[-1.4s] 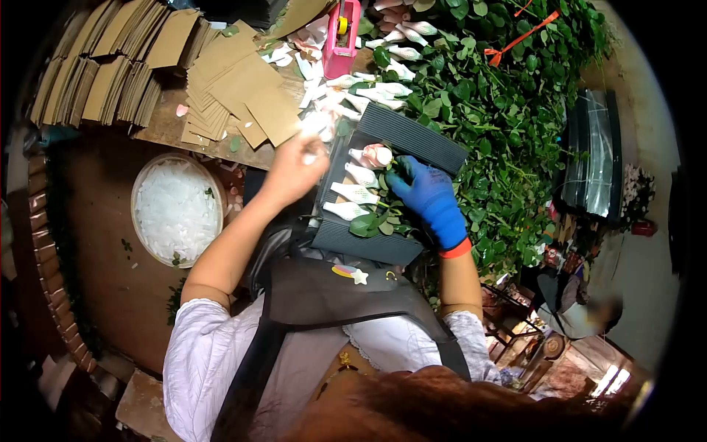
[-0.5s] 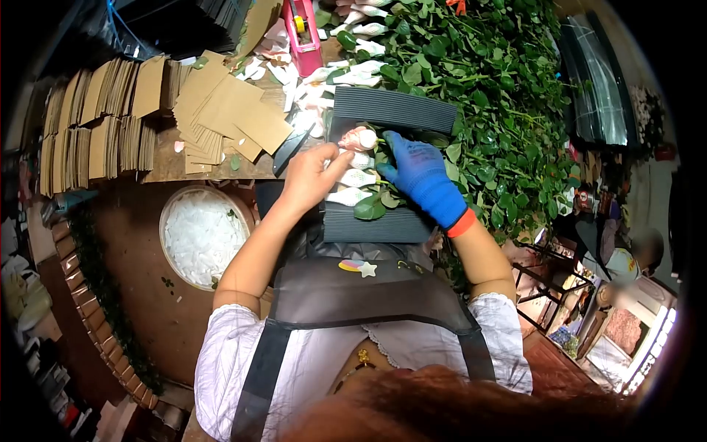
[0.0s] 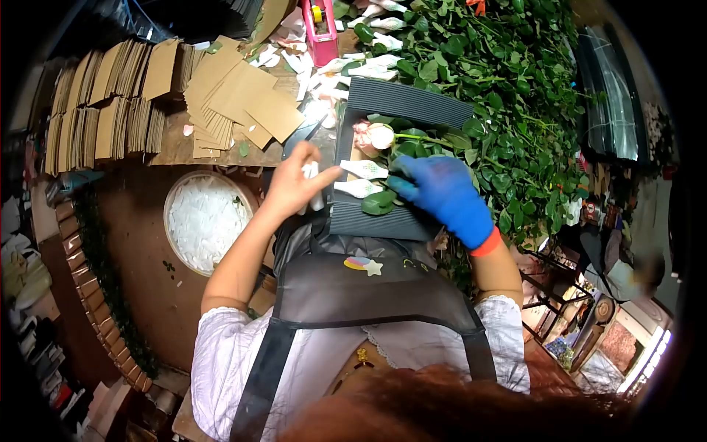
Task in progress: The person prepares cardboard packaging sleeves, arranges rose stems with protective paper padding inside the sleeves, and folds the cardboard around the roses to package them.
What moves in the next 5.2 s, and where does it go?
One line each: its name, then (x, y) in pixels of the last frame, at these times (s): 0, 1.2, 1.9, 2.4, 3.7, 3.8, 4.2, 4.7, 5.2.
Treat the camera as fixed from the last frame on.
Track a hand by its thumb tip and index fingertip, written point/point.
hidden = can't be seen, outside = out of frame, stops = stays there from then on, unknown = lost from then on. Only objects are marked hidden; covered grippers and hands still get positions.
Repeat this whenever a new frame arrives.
pale pink rose: (380, 136) (380, 136) (380, 136) (380, 136) (389, 116) (384, 122) (378, 128) (371, 136) (367, 139)
white foam bud net: (313, 177) (274, 206) hidden hidden hidden hidden hidden hidden hidden
white foam bud net: (363, 169) (294, 170) hidden hidden hidden hidden hidden hidden hidden
white foam bud net: (358, 188) (291, 176) hidden hidden hidden hidden hidden hidden hidden
left hand: (333, 166)/(316, 168) (274, 166)/(274, 176) (351, 187)/(355, 129) (367, 197)/(353, 128) (374, 166)/(367, 151) (374, 168)/(365, 146) (377, 157)/(363, 132) (373, 153)/(360, 139) (355, 148)/(344, 132)
right hand: (393, 182)/(400, 170) (387, 191)/(396, 181) (395, 193)/(395, 186) (384, 193)/(392, 188) (396, 153)/(405, 139) (388, 146)/(397, 137) (387, 150)/(395, 141) (388, 137)/(392, 125) (390, 149)/(390, 125)

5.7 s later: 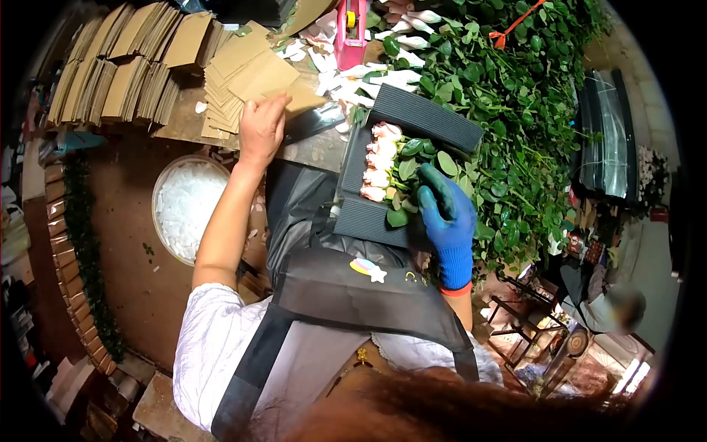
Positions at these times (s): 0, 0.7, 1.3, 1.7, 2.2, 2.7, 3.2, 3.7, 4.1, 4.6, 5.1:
brown cardboard padding sheet: (296, 98) (400, 163) (394, 168) (396, 154) (394, 138) hidden hidden hidden hidden hidden hidden
black stapler: (315, 122) (315, 122) (315, 122) (315, 122) (315, 122) (315, 122) (315, 122) (322, 140) (335, 166) (301, 182) (304, 179)
left hand: (278, 114)/(288, 98) (388, 190)/(404, 147) (379, 195)/(410, 143) (391, 171)/(409, 142) (365, 206)/(388, 188) (373, 200)/(390, 183) (307, 135)/(306, 114) (317, 173)/(320, 147) (321, 186)/(325, 163) (297, 178)/(299, 170) (309, 178)/(308, 172)
right hand: (423, 193)/(429, 168) (410, 178)/(409, 191) (412, 261)/(414, 263) (414, 206)/(438, 167) (412, 167)/(418, 159) (416, 165)/(405, 146) (409, 186)/(402, 158) stops

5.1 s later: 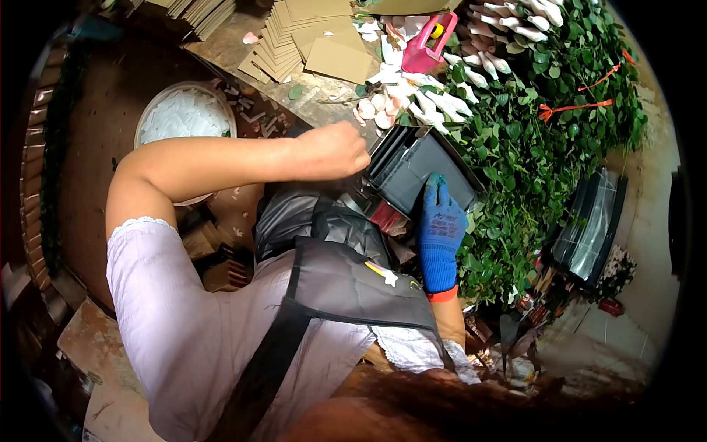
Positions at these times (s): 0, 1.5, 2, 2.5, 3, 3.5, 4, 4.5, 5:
black corrugated cardboard sleeve: (422, 178) (452, 199) (448, 196) (448, 197) (467, 212) (465, 201) (459, 194) (444, 195) (434, 190)
black stapler: (359, 164) (476, 247) (453, 244) (455, 242) (397, 122) (390, 95) (378, 122) stops
clear tape strip: hidden hidden hidden hidden hidden hidden hidden (439, 129) (409, 154)
left hand: (347, 160)/(349, 154) (415, 215)/(454, 184) (426, 220)/(459, 193) (425, 219)/(459, 200) (406, 153)/(394, 122) (394, 96)/(398, 84) (438, 29)/(427, 35) (459, 107)/(439, 111) (400, 173)/(384, 156)
right hand: (432, 204)/(437, 175) (453, 252)/(484, 233) (439, 262)/(458, 247) (443, 260)/(460, 247) (447, 200)/(467, 175) (488, 252)/(502, 238) (466, 228)/(476, 208) (473, 246)/(485, 230) (478, 243)/(488, 227)

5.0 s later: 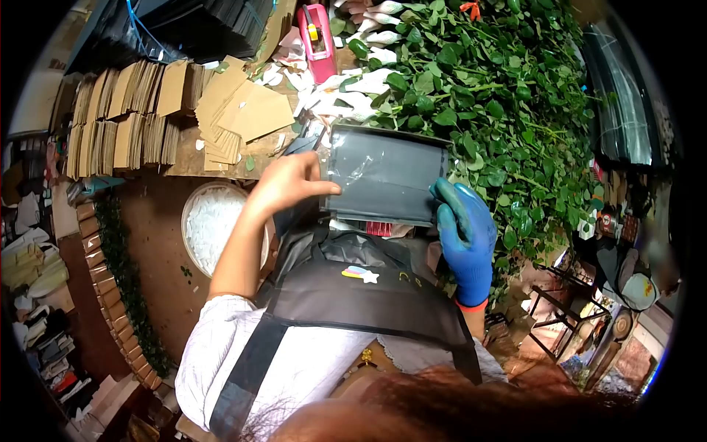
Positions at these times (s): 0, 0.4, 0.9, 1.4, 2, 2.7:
clear tape strip: hidden hidden (323, 105) (327, 89) (465, 217) (465, 200)
left hand: (335, 184)/(316, 178) (320, 48)/(318, 56) (320, 104)/(331, 113) (326, 67)/(330, 70) (459, 155)/(481, 145) (308, 160)/(313, 145)
right hand: (443, 209)/(441, 185) (371, 124)/(365, 85) (329, 110)/(341, 113) (333, 108)/(336, 102) (450, 241)/(432, 238) (407, 256)/(399, 244)

